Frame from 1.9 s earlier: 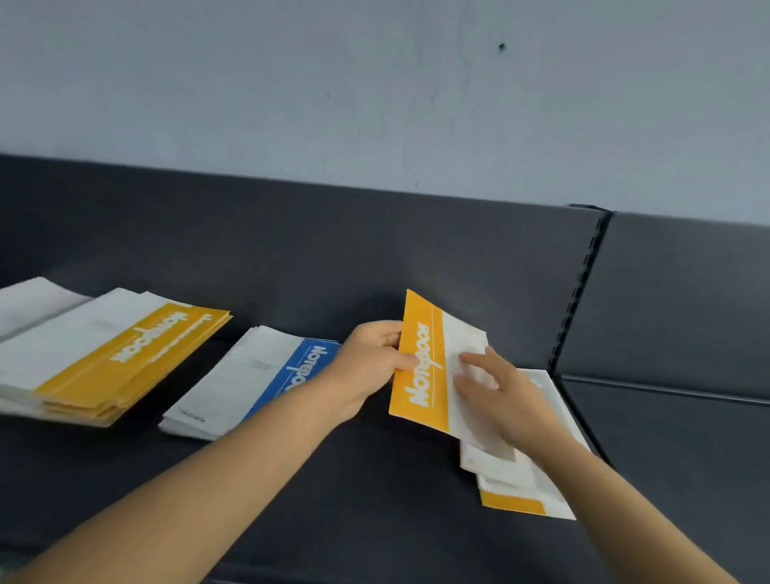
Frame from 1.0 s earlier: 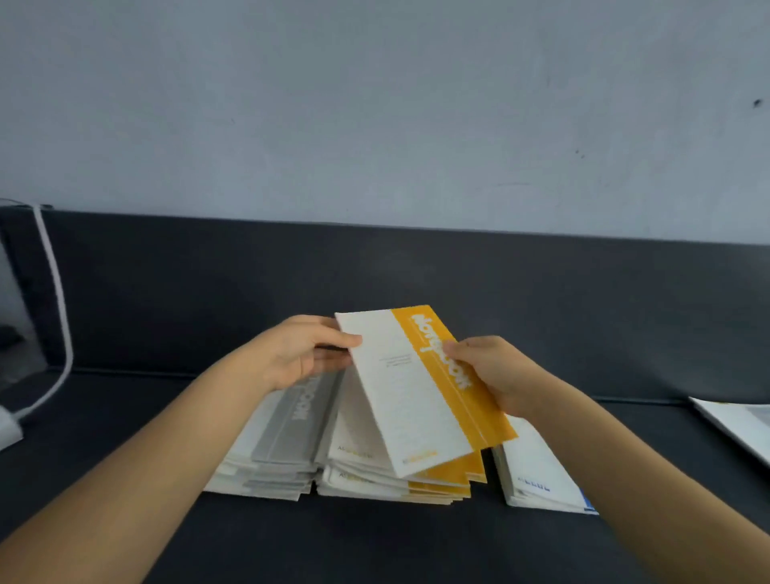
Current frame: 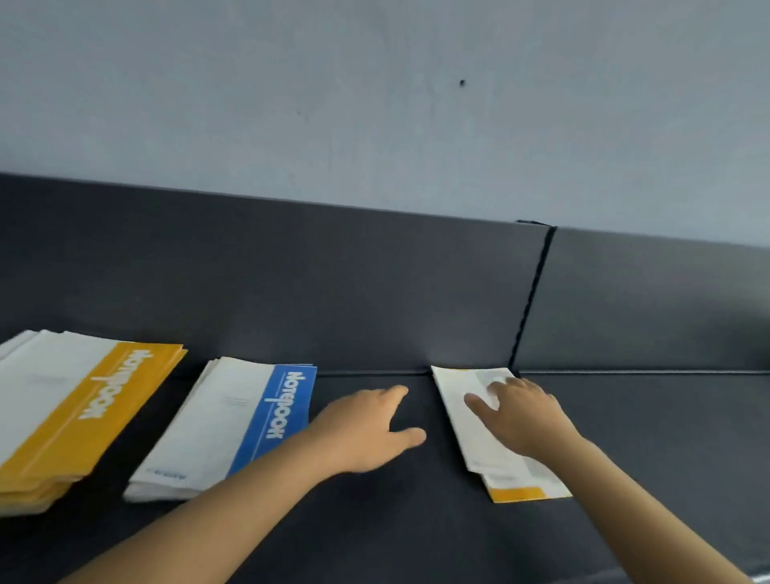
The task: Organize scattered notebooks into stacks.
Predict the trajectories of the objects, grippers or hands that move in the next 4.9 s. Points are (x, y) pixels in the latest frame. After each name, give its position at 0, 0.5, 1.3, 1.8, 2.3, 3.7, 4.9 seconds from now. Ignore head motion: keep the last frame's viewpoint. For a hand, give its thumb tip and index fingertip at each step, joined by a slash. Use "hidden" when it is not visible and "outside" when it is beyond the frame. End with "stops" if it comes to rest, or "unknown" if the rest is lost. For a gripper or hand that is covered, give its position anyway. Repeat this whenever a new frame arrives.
grey and white notebook: (481, 421) (473, 384) outside outside outside stops
yellow and white notebook: hidden (499, 441) (499, 441) (499, 441) (499, 441) (492, 419) outside
left hand: (430, 427)/(409, 382) (452, 382)/(450, 359) outside outside (19, 367)/(48, 301) (481, 415)/(457, 372) (4, 302)/(32, 300)
right hand: (470, 393)/(488, 399) (500, 377)/(494, 369) outside outside (97, 361)/(153, 318) (472, 383)/(479, 362) (6, 327)/(54, 333)

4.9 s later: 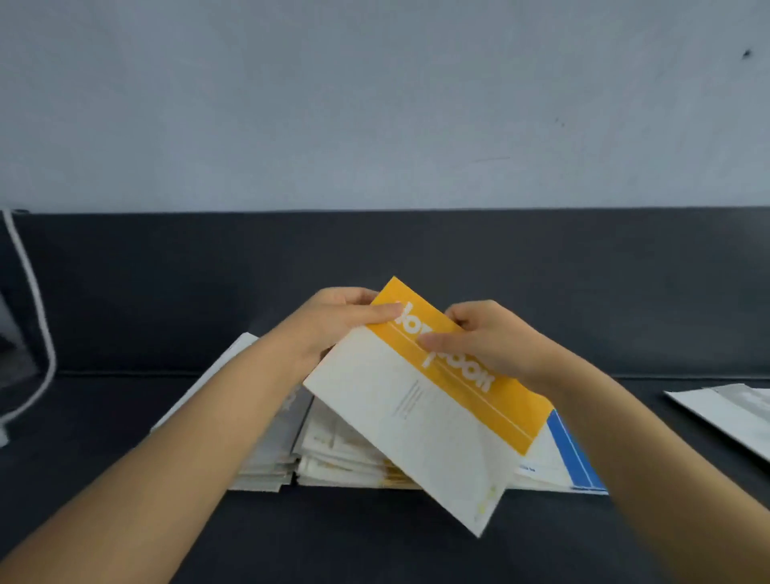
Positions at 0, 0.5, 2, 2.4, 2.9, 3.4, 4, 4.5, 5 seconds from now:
yellow and white notebook: (427, 397) (376, 399) (404, 403) (404, 403) (404, 403) (404, 403) (404, 403) (404, 403) hidden
grey and white notebook: (734, 412) (734, 412) (718, 377) (380, 361) (270, 395) (229, 387) stops
yellow and white notebook: outside outside outside outside outside outside outside (731, 424) (443, 439)
left hand: (403, 317)/(401, 314) (362, 384)/(362, 354) (688, 366)/(663, 335) (365, 365)/(363, 331) (246, 384)/(223, 345) (419, 353)/(391, 299) outside (765, 440)/(678, 368) (426, 339)/(419, 328)
right hand: (413, 337)/(430, 341) (396, 372)/(411, 375) (735, 378)/(722, 347) (417, 366)/(429, 338) (254, 404)/(294, 383) (436, 349)/(454, 301) outside outside (443, 370)/(465, 381)

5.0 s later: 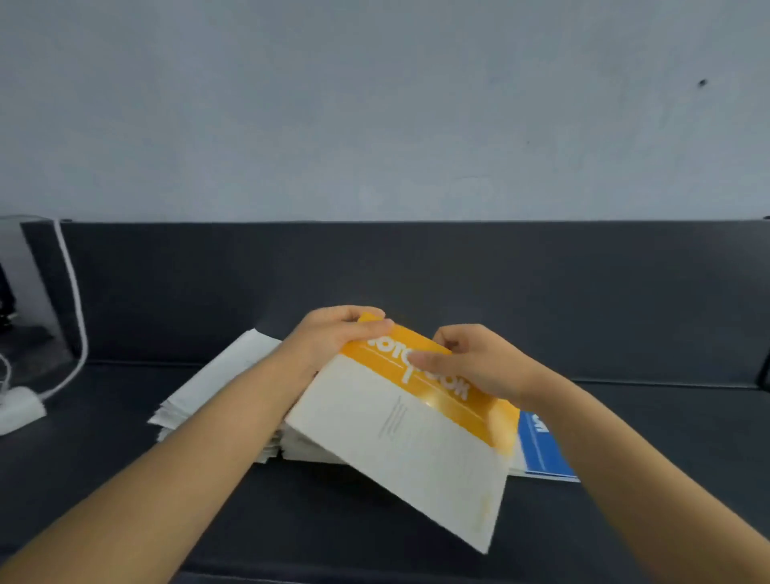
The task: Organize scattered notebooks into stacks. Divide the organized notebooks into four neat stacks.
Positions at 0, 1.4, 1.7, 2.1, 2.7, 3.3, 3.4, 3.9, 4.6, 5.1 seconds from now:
yellow and white notebook: (409, 421) (351, 389) (351, 389) (351, 389) (351, 389) (351, 389) (351, 389) (351, 389) hidden hidden
stack of blue notebooks: (541, 448) (516, 424) (572, 421) (661, 380) (711, 358) (691, 357) (684, 364) (580, 421) (469, 434) (469, 434)
stack of yellow notebooks: (307, 448) (307, 448) (307, 448) (307, 448) (307, 448) (307, 448) (307, 448) (307, 448) (351, 402) (327, 404)
left hand: (392, 331)/(390, 322) (524, 401)/(465, 373) (547, 398)/(530, 383) (620, 354)/(609, 330) (678, 344)/(648, 336) (646, 361)/(617, 344) (633, 364)/(605, 343) (534, 374)/(523, 353) (355, 379)/(330, 360) (342, 377)/(329, 364)
right hand: (403, 356)/(426, 368) (532, 396)/(534, 401) (573, 385)/(572, 387) (647, 340)/(636, 357) (703, 321)/(670, 332) (664, 336)/(662, 336) (658, 336)/(659, 339) (570, 394)/(582, 395) (386, 372)/(410, 363) (364, 382)/(411, 372)

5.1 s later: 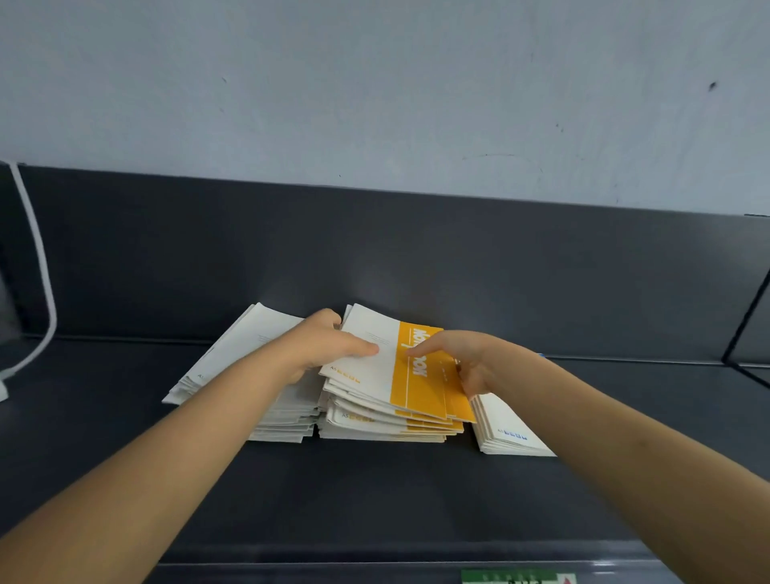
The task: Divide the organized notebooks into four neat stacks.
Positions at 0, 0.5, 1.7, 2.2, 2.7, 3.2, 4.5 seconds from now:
stack of yellow notebooks: (395, 376) (394, 374) (668, 386) (575, 385) (652, 341) (671, 330) (656, 345)
left hand: (376, 352)/(355, 339) (376, 359)/(355, 340) (662, 362)/(648, 369) (577, 361)/(568, 366) (665, 347)/(625, 311) (691, 350)/(640, 306) (668, 352)/(607, 313)
right hand: (400, 357)/(435, 349) (400, 354)/(426, 361) (700, 358)/(677, 361) (614, 362)/(600, 364) (701, 332)/(679, 311) (737, 331)/(709, 292) (703, 342)/(686, 313)

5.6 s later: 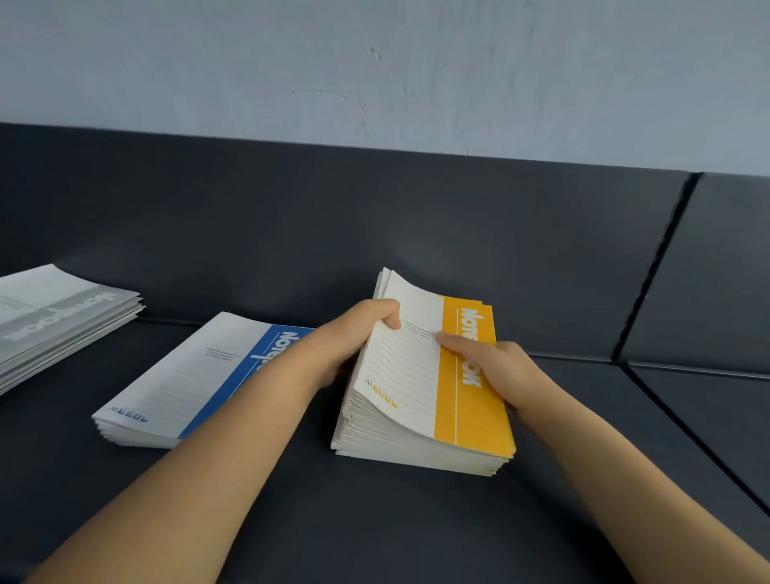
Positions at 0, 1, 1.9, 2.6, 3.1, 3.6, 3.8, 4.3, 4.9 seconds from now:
stack of yellow notebooks: (427, 379) (418, 385) (360, 346) stops
stack of grey notebooks: (57, 323) (57, 323) outside outside outside outside outside outside outside
left hand: (406, 324)/(410, 336) (391, 328)/(394, 336) (6, 303)/outside outside/(30, 289) outside outside outside/(4, 239) outside/(4, 313) outside
right hand: (437, 335)/(444, 352) (445, 326)/(435, 347) (18, 311)/(98, 317) outside/(91, 284) outside/(11, 230) outside/(2, 243) outside/(10, 256) outside/(28, 331) outside/(22, 332)

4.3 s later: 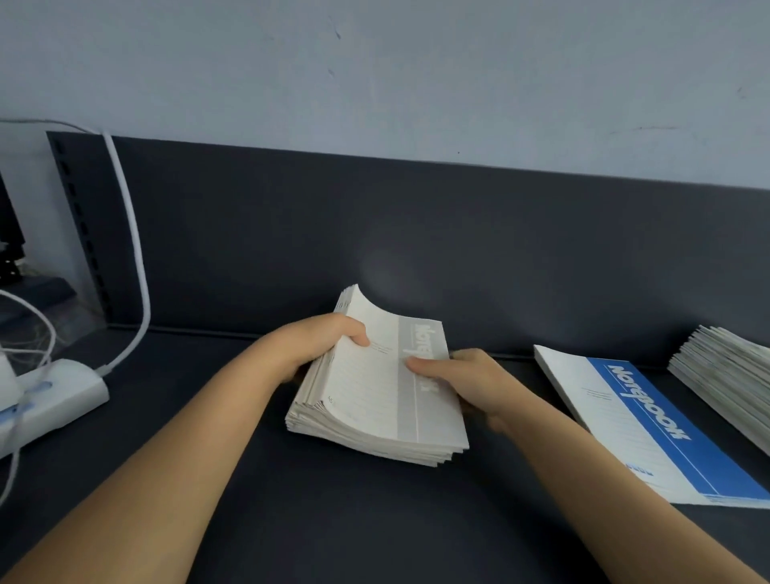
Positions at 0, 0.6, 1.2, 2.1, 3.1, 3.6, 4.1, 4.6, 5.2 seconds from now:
grey and white notebook: (452, 376) (452, 376) (452, 376) (452, 376) (408, 344) (345, 394) (307, 372) hidden hidden
stack of grey notebooks: (383, 379) (365, 388) (374, 392) stops
smaller stack of grey notebooks: hidden (378, 379) (513, 377) (493, 393) (495, 404) stops
grey and white notebook: hidden hidden hidden hidden (497, 391) (497, 391) (464, 383) (330, 392) (322, 375)
left hand: (370, 343)/(371, 353) (377, 327)/(368, 311) (468, 339)/(450, 324) (426, 388)/(408, 375) (370, 328)/(384, 270) (373, 358)/(357, 337) (417, 370)/(412, 311) (333, 362)/(328, 327) (420, 356)/(424, 331)
right hand: (404, 364)/(411, 373) (409, 361)/(414, 375) (519, 366)/(514, 358) (478, 376)/(488, 374) (473, 362)/(482, 355) (445, 391)/(477, 352) (444, 382)/(461, 353) (450, 421)/(492, 376) (455, 420)/(495, 390)

